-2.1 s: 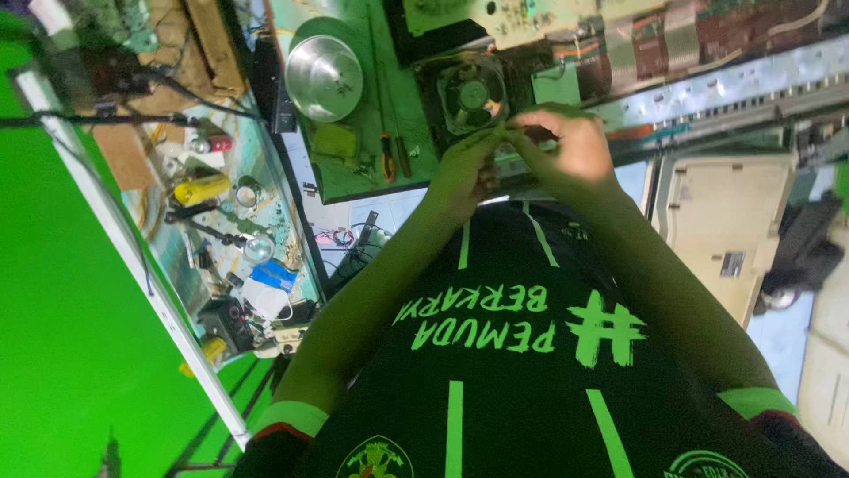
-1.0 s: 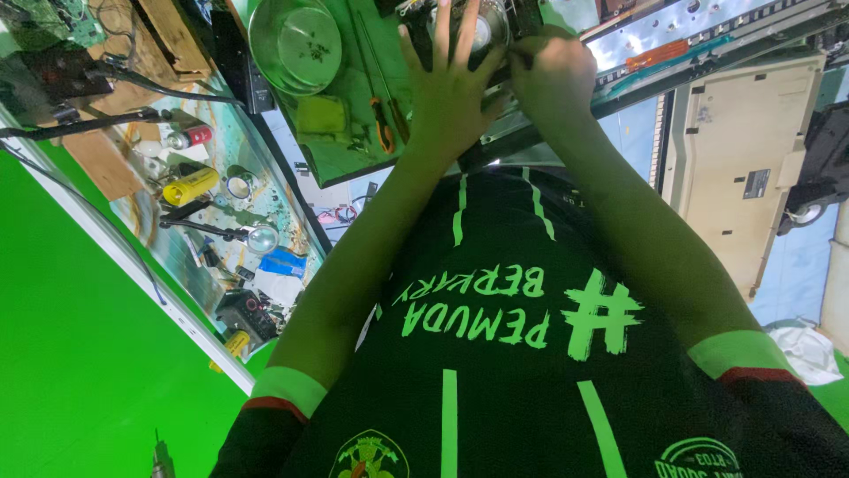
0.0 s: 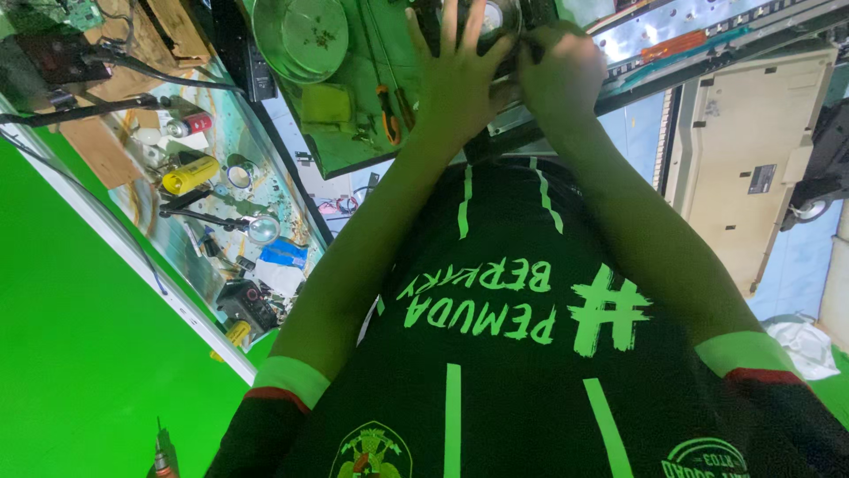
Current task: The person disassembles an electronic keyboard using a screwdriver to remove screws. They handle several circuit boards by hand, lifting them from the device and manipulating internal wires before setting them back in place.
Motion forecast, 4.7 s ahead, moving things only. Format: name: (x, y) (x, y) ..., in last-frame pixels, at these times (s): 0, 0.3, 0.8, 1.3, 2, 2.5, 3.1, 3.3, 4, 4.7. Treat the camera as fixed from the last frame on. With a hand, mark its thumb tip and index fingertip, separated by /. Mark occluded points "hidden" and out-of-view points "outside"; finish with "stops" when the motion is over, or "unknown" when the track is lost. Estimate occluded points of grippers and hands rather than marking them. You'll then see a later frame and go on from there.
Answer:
left hand: (530, 78)/(521, 17) (526, 77)/(523, 22) (528, 76)/(521, 21) (513, 79)/(518, 23) (521, 74)/(525, 24) (516, 82)/(522, 24) (514, 84)/(514, 16) (517, 85)/(515, 17) (512, 84)/(515, 18) (507, 88)/(510, 25)
right hand: (511, 21)/(539, 22) (509, 26)/(522, 30) (500, 37)/(532, 54) (511, 64)/(522, 25) (513, 63)/(523, 23) (514, 62)/(521, 20) (509, 59)/(521, 24) (506, 64)/(520, 22) (510, 62)/(519, 32) (509, 64)/(517, 34)

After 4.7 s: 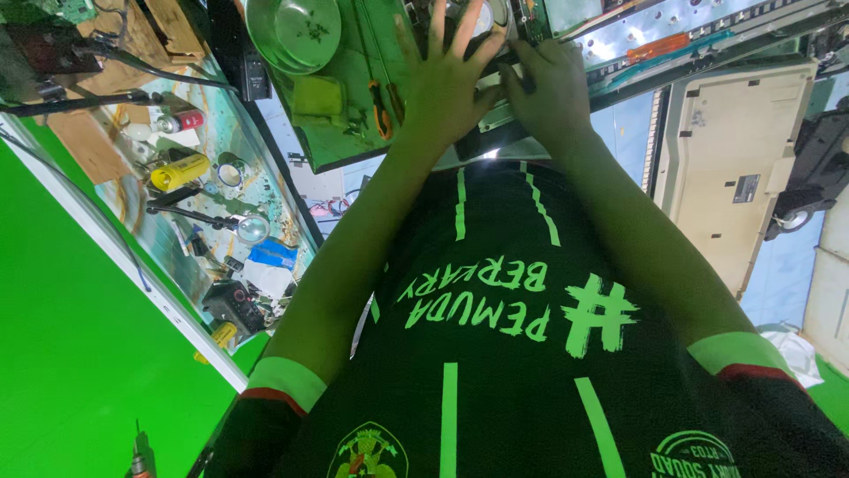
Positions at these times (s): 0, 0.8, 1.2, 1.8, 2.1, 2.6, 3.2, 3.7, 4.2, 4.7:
orange-handled long screwdriver: (649, 50) (649, 50) (649, 50) (649, 50) (649, 50) (649, 50) (649, 50) (649, 50) (649, 50) (622, 46)
left hand: (499, 91)/(502, 29) (500, 93)/(501, 32) (499, 92)/(499, 33) (501, 92)/(500, 33) (502, 91)/(502, 30) (509, 88)/(503, 27) (489, 64)/(494, 53) (543, 72)/(539, 57) (538, 70)/(536, 52) (510, 61)/(519, 44)
right hand: (501, 67)/(509, 38) (501, 67)/(512, 22) (501, 68)/(509, 33) (502, 69)/(511, 37) (504, 66)/(514, 26) (501, 66)/(507, 31) (539, 62)/(540, 70) (592, 62)/(598, 59) (604, 44)/(603, 29) (596, 34)/(590, 20)

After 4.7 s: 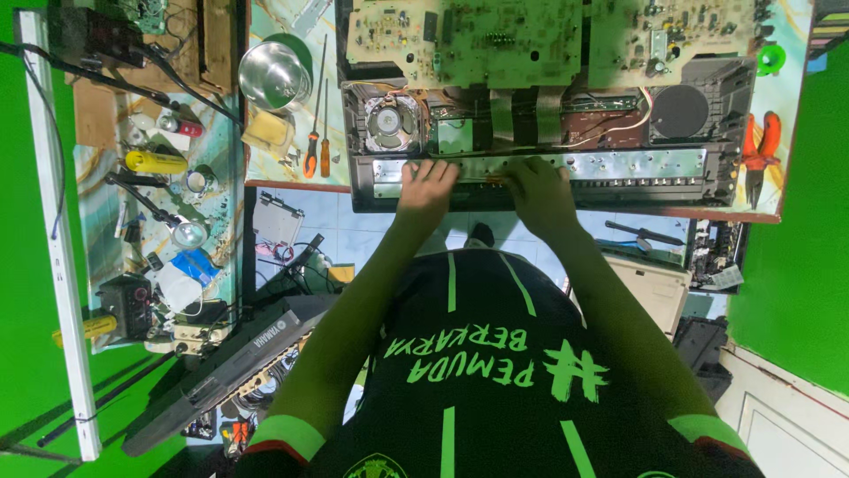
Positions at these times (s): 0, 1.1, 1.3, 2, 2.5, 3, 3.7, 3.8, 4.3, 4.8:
orange-handled long screwdriver: (494, 179) (521, 152) (527, 191) (494, 188) (477, 179) (483, 184) (487, 179) (492, 181) (480, 189) (482, 193)
left hand: (445, 178)/(454, 169) (434, 160)/(444, 148) (442, 174)/(449, 149) (435, 190)/(442, 155) (440, 185)/(440, 144) (444, 185)/(445, 143) (447, 184)/(449, 148) stops
right hand: (506, 180)/(504, 171) (455, 163)/(452, 157) (458, 164)/(455, 158) (449, 161)/(453, 159) stops

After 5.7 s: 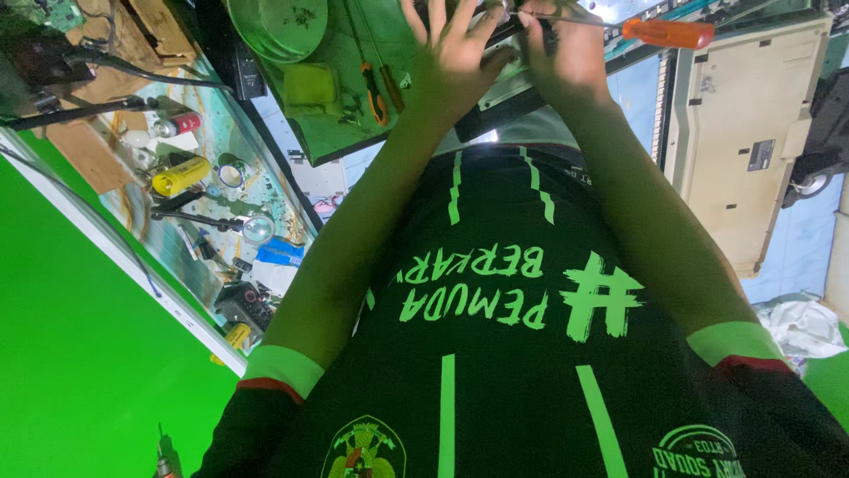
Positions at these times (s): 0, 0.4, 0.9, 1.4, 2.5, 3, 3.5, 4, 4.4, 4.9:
orange-handled long screwdriver: (650, 31) (658, 27) (650, 42) (646, 47) (653, 34) (639, 47) outside (560, 40) (551, 24) (518, 27)
left hand: (520, 44)/outside (517, 45)/outside (516, 41)/outside (514, 39)/outside (511, 44)/outside (515, 42)/outside (496, 27)/outside (534, 36)/(542, 20) (516, 42)/(533, 7) (514, 54)/(507, 26)
right hand: (526, 15)/(524, 7) (529, 15)/(524, 9) (521, 6)/outside (520, 9)/(521, 0) (529, 8)/outside (527, 12)/(522, 4) (516, 2)/outside (510, 33)/(504, 41) (586, 41)/outside (519, 43)/(515, 14)

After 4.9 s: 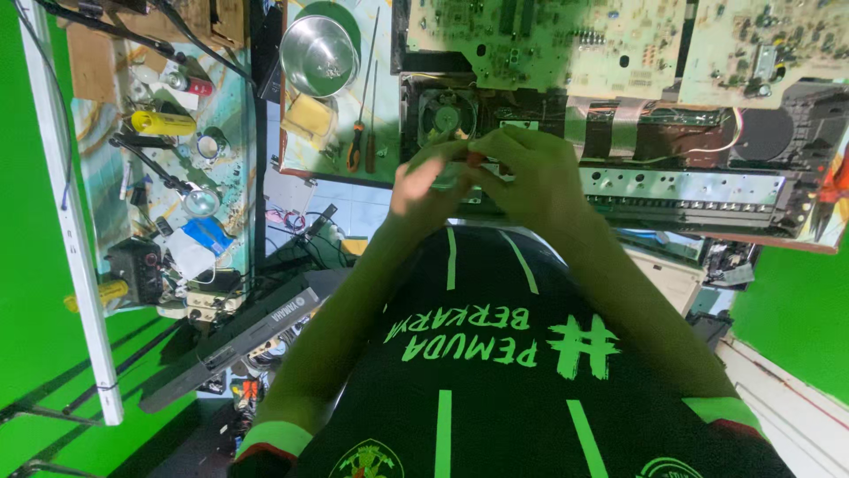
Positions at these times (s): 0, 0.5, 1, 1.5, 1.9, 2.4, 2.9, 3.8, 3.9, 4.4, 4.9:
orange-handled long screwdriver: (474, 158) (467, 153) (469, 153) (471, 153) (467, 156) (464, 153) (468, 151) (476, 147) (477, 147) (485, 148) (477, 140)
left hand: (467, 176)/(468, 154) (472, 165)/(473, 145) (484, 159)/(494, 143) (479, 155)/(490, 145) (481, 165)/(482, 147) (469, 162)/(467, 127) (471, 161)/(478, 148) (475, 151)/(486, 134) (479, 153)/(489, 148) (475, 149)/(478, 120) (475, 152)/(475, 123)
right hand: (468, 168)/(472, 148) (473, 156)/(463, 134) (491, 155)/(469, 142) (467, 165)/(474, 143) (458, 157)/(467, 142) (468, 153)/(467, 136) (476, 147)/(469, 140) (457, 144)/(469, 127) (474, 155)/(470, 132) (478, 144)/(492, 129) (470, 138)/(477, 119)

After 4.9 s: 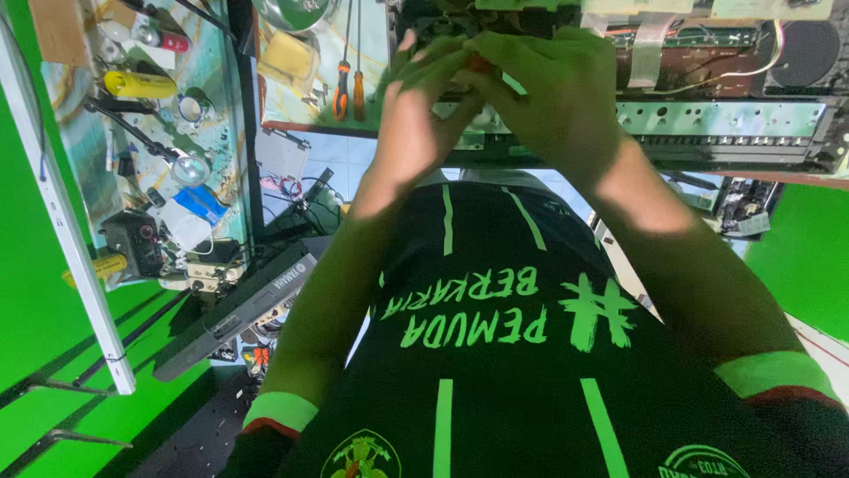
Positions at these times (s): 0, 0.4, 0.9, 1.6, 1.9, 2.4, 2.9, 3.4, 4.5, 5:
orange-handled long screwdriver: (476, 62) hidden hidden (440, 118) (445, 138) stops
left hand: (476, 94)/(474, 59) (470, 86)/(474, 61) (466, 89)/(475, 67) (418, 116)/(408, 98) (442, 141)/(437, 129) (431, 89)/(444, 62) (440, 88)/(444, 55) (437, 99)/(436, 53) (439, 143)/(428, 150) (537, 205)/(532, 199)
right hand: (469, 73)/(476, 49) (477, 78)/(458, 57) (466, 74)/(463, 51) (539, 131)/(530, 116) (551, 133)/(544, 122) (538, 142)/(535, 126) (490, 119)/(487, 91) (460, 104)/(467, 56) (493, 168)/(492, 167) (584, 267)/(590, 263)

